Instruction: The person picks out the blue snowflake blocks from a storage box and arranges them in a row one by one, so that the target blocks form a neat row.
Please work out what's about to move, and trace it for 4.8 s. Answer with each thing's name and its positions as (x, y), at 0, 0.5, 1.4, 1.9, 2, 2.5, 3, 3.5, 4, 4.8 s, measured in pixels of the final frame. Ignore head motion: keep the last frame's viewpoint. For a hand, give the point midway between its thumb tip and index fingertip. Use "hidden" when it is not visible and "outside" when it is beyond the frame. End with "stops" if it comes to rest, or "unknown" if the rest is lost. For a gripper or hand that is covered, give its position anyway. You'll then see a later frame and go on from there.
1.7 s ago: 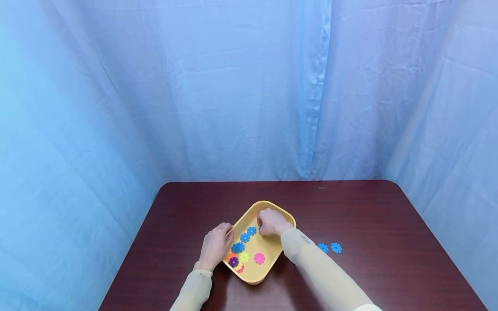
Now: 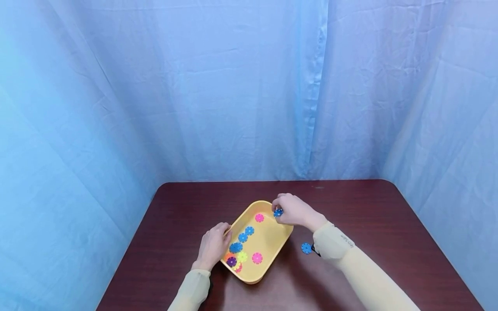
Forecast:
blue snowflake block: (278, 213) (291, 211) (320, 214) (336, 223) (338, 224) (343, 235) (346, 243) (346, 245) stops
right hand: (278, 215) (290, 213) (320, 215) (334, 223) (335, 225) (341, 235) (344, 243) (344, 244) (344, 245) (339, 227)

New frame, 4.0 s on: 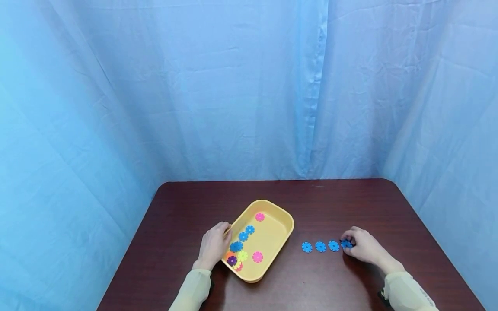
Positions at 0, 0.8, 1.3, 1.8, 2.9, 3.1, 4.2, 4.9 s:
right hand: (344, 244) (339, 226) (328, 218) (312, 212) (269, 216) (265, 216) (255, 226) (252, 231)

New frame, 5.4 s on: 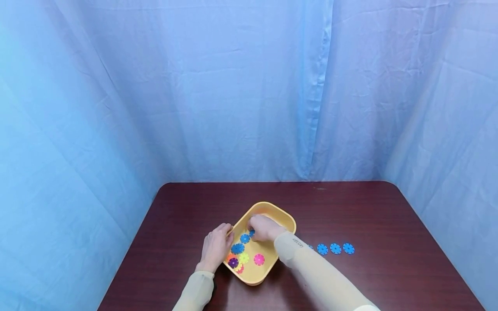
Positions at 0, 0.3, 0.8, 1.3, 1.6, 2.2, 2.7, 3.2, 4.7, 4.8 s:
blue snowflake block: (252, 232) (252, 233) (256, 232) (260, 223) (266, 218) (283, 213) (300, 212) (318, 213) (356, 237) (356, 239)
right hand: (255, 234) (258, 235) (260, 233) (264, 223) (269, 220) (284, 213) (299, 213) (317, 214) (353, 238) (354, 239)

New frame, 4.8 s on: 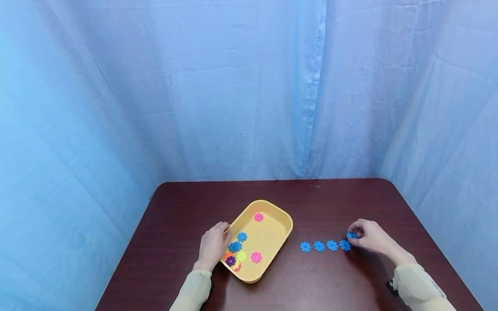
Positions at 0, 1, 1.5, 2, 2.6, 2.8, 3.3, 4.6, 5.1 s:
blue snowflake block: (352, 236) (358, 243) stops
right hand: (351, 236) (356, 242) (356, 243) (350, 234) (329, 220) (319, 216) (295, 211) (252, 217) (245, 228)

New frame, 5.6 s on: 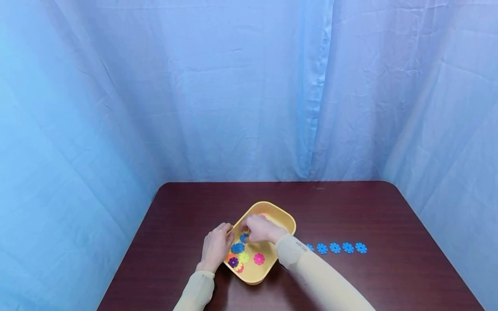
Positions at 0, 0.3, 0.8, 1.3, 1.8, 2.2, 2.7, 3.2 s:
blue snowflake block: (244, 238) (244, 238) (245, 239) (246, 241) (248, 236) (251, 230) (258, 226) (270, 222)
right hand: (247, 235) (248, 237) (247, 240) (249, 241) (250, 237) (253, 231) (259, 226) (270, 222)

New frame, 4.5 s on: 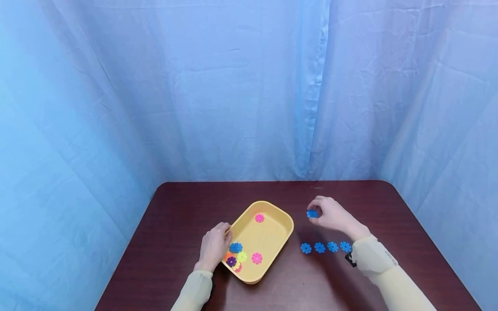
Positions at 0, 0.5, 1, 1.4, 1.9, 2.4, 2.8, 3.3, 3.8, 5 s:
blue snowflake block: (313, 213) (328, 213) (347, 219) (360, 225) (368, 233) (372, 241) (372, 244) stops
right hand: (312, 215) (327, 215) (345, 219) (358, 224) (366, 232) (370, 240) (370, 243) (370, 243) (369, 240) (338, 221)

